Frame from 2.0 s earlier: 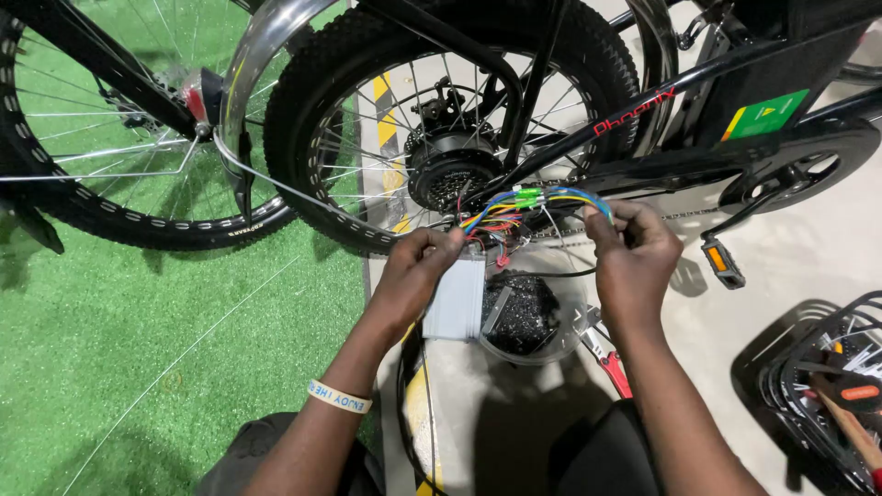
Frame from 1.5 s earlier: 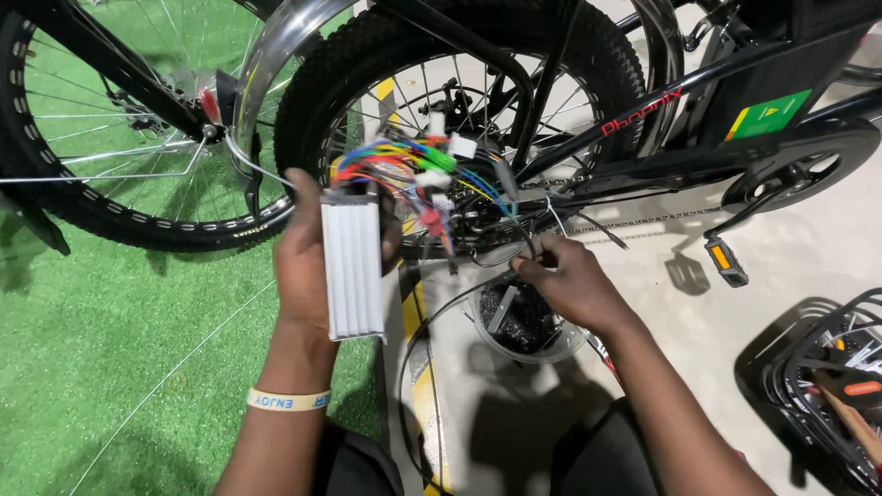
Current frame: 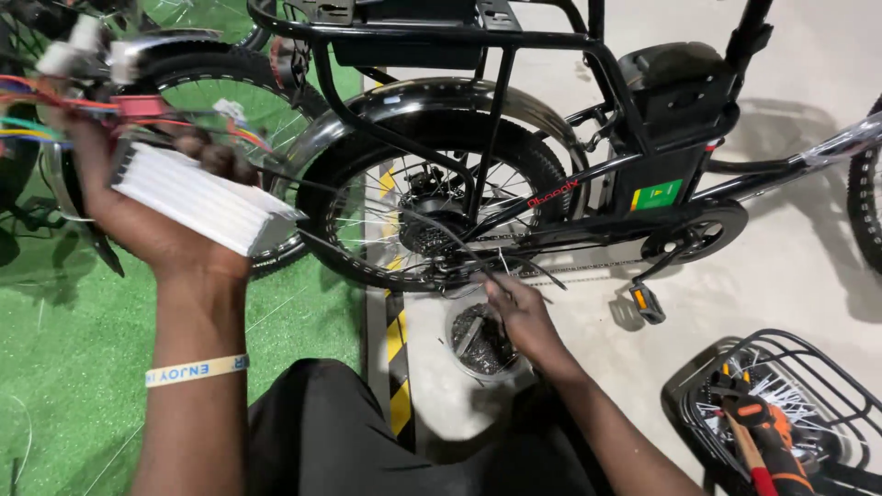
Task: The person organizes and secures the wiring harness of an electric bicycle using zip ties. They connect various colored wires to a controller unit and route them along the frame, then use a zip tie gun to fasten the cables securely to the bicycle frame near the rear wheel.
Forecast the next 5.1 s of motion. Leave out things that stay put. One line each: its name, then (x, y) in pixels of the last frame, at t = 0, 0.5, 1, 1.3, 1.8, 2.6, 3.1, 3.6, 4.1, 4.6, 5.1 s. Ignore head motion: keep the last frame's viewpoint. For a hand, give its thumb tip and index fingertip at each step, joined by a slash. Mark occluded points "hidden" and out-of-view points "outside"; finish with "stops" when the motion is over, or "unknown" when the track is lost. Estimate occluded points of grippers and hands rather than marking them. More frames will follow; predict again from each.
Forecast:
silver controller unit with colored wires: (204, 197) (363, 284) (279, 190) (423, 223) (442, 234) (461, 258) (389, 202) (477, 230) (480, 228) (469, 233) (467, 229)
long black motor cable: (448, 234) (465, 279) (456, 141) (471, 122) outside outside (488, 65) (575, 65) (577, 145) (569, 125) (597, 170)
left hand: (52, 128)/(150, 123) (349, 184)/(371, 213) (155, 181)/(184, 110) (359, 167)/(382, 146) (393, 167)/(418, 166) (435, 180)/(452, 171) (312, 153)/(324, 144) (449, 170)/(458, 161) (459, 160)/(471, 133) (450, 164)/(463, 128) (463, 162)/(471, 150)
right hand: (487, 284)/(471, 279) (448, 230)/(456, 219) (468, 138)/(474, 129) (461, 132)/(454, 123) outside outside (563, 88)/(530, 50) (582, 132)/(608, 98) (572, 150)/(623, 135) (571, 146)/(566, 145) (605, 190)/(619, 177)

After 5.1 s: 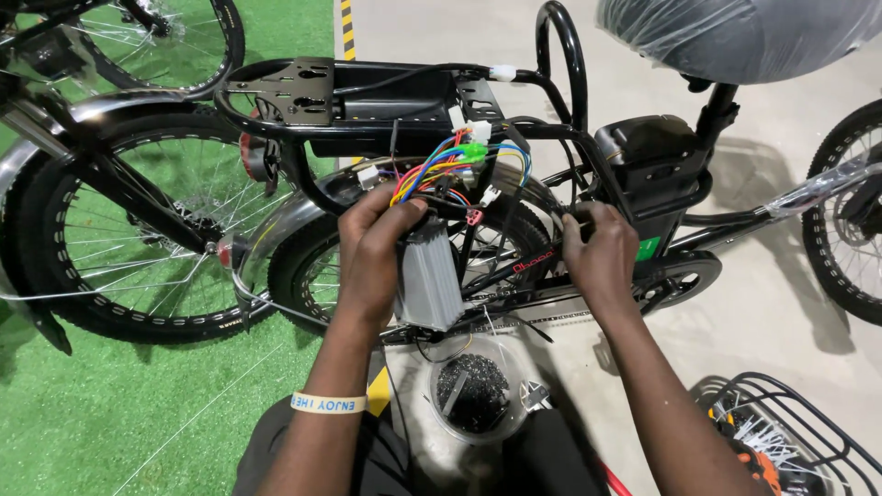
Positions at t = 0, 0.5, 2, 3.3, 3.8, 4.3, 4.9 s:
silver controller unit with colored wires: (429, 276) (450, 273) (450, 282) (452, 285) (460, 286) (472, 283) (431, 263)
long black motor cable: (557, 204) (555, 213) (594, 238) (564, 251) (576, 288) (576, 299) (580, 324)
left hand: (423, 212)/(432, 200) (448, 217)/(459, 177) (452, 219)/(460, 188) (454, 220)/(452, 176) (467, 230)/(471, 180) (472, 231)/(472, 178) (386, 218)/(402, 192)
right hand: (565, 223)/(578, 211) (547, 236)/(557, 229) (596, 266)/(596, 258) (564, 271)/(582, 272) (546, 316)/(552, 307) (558, 310)/(564, 316) (559, 367)/(577, 365)

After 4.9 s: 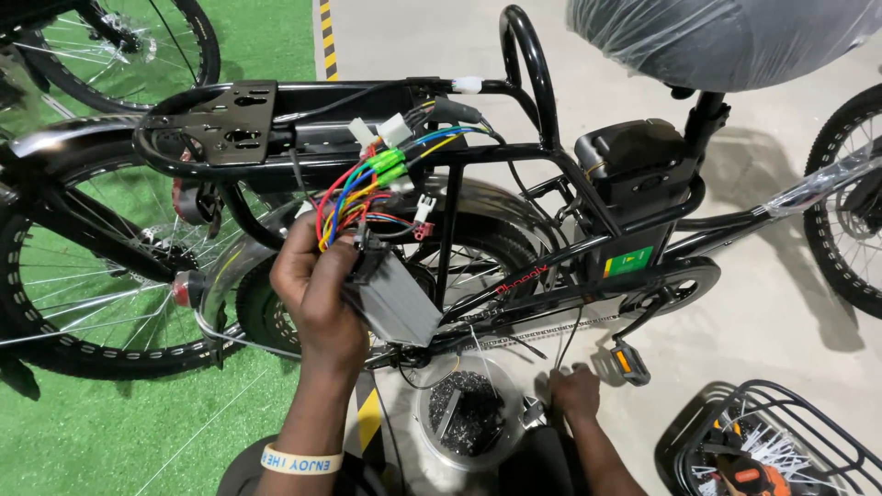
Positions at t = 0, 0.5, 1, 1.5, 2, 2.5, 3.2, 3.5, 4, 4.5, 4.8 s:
silver controller unit with colored wires: (394, 298) (392, 293) (408, 307) (419, 334) (441, 347) (404, 300) (422, 6) outside outside hidden hidden
long black motor cable: (573, 331) (567, 265) (556, 260) (551, 381) (551, 381) hidden hidden hidden hidden hidden hidden
left hand: (342, 252)/(357, 223) (360, 236)/(360, 217) (393, 245)/(383, 219) (400, 269)/(402, 218) (409, 290)/(409, 238) (364, 256)/(376, 181) (374, 118)/(357, 105) outside outside unknown
right hand: (554, 375)/(573, 370) (564, 265)/(572, 259) (558, 286)/(577, 282) (424, 332)/(431, 289) (452, 323)/(462, 279) (428, 272)/(472, 196) outside outside outside outside outside

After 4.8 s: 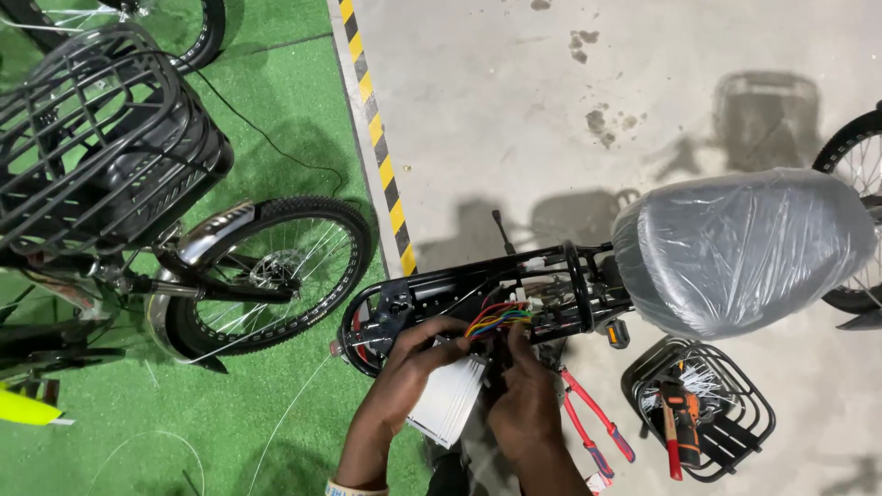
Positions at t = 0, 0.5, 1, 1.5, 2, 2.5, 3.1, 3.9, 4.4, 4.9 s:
silver controller unit with colored wires: (449, 395) (441, 353) (451, 351) (472, 342) (489, 343) (479, 320) (472, 291) (463, 308) stops
black cable with white connector: (507, 271) (507, 271) (507, 271) (507, 271) (503, 250) (476, 235) (510, 293) (446, 281) (442, 283) (479, 303)
left hand: (460, 351)/(471, 333) (459, 328)/(433, 317) (455, 329)/(441, 318) (471, 311)/(460, 304) (472, 282)/(468, 285) (439, 286)/(448, 261) (494, 305)/(457, 261) (463, 319)/(432, 275) (471, 319)/(436, 270) (479, 340)/(453, 273)
right hand: (519, 331)/(488, 328) (519, 326)/(508, 319) (523, 325)/(511, 315) (540, 322)/(555, 310) (507, 328)/(516, 318) (498, 317)/(511, 298) (529, 276)/(524, 243) (536, 290)/(550, 236) (554, 261)/(539, 258) (522, 259)/(510, 244)

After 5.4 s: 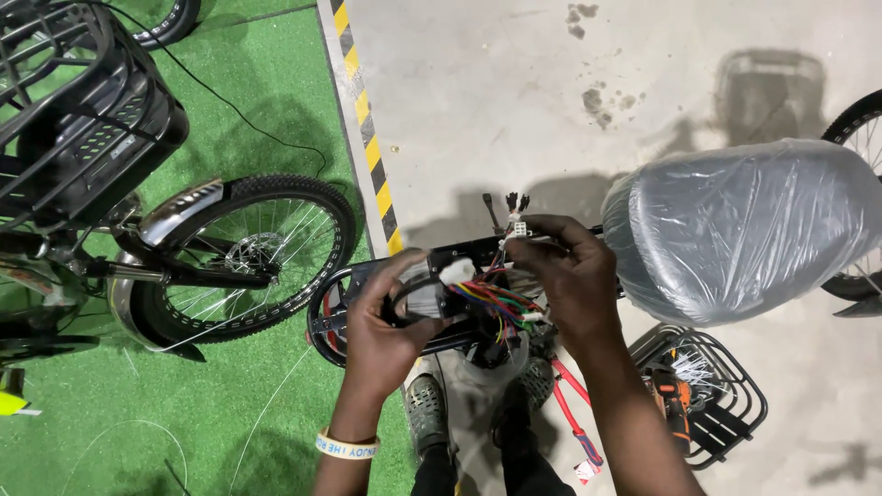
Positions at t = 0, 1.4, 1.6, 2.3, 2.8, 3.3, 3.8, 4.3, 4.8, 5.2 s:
silver controller unit with colored wires: (422, 293) (435, 320) (449, 323) (447, 291) (441, 290) (434, 294) (440, 275) (445, 275) (449, 282) (448, 285)
black cable with white connector: (449, 274) (463, 306) (475, 269) (445, 249) (442, 249) (435, 232) (429, 314) (425, 285) (454, 255) (437, 264)
left hand: (457, 323)/(430, 253) (431, 326)/(441, 285) (444, 290)/(450, 265) (440, 267)/(431, 246) (440, 274)/(423, 257) (426, 263)/(418, 263) (437, 329)/(442, 306) (425, 284)/(432, 272) (446, 268)/(452, 254) (426, 273)/(441, 252)
right hand: (509, 247)/(523, 225) (521, 270)/(521, 245) (507, 275)/(500, 254) (503, 269)/(491, 233) (452, 278)/(451, 253) (443, 292)/(441, 274) (464, 268)/(464, 250) stops

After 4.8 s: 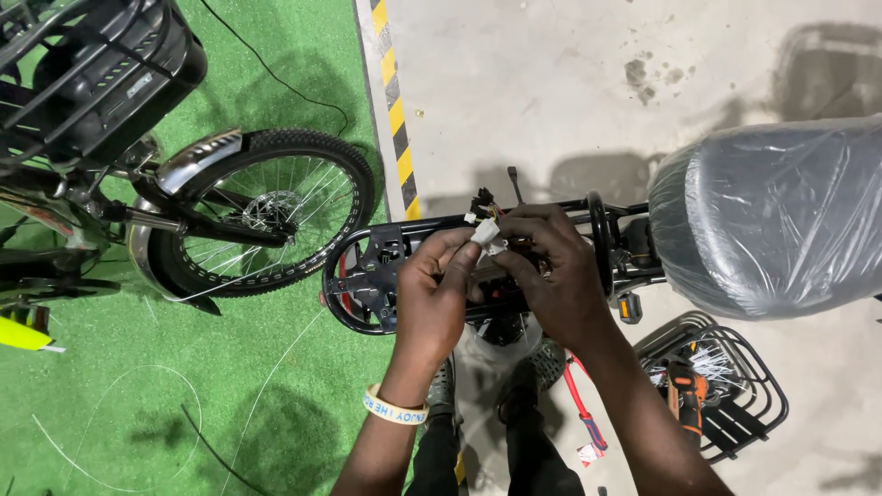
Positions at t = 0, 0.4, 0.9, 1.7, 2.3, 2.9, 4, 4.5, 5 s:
silver controller unit with colored wires: (477, 265) (475, 267) (477, 266) (479, 268) (477, 265) (478, 264) (458, 234) stops
black cable with white connector: (480, 237) (464, 244) (464, 250) (470, 249) (469, 249) (472, 251) (492, 255) (494, 260) (481, 252)
left hand: (473, 250)/(481, 236) (452, 253)/(470, 232) (457, 258)/(469, 241) (459, 254)/(472, 233) (471, 256)/(479, 239) (476, 256)/(486, 238) (480, 250)/(495, 274) (483, 253)/(502, 276) (487, 261)/(490, 277)
right hand: (498, 247)/(498, 230) (491, 248)/(490, 231) (488, 248)/(491, 230) (492, 250)/(493, 233) (499, 253)/(492, 234) (503, 251)/(502, 245) (509, 261)/(509, 257) (509, 265)/(511, 267) (509, 272)/(495, 253)

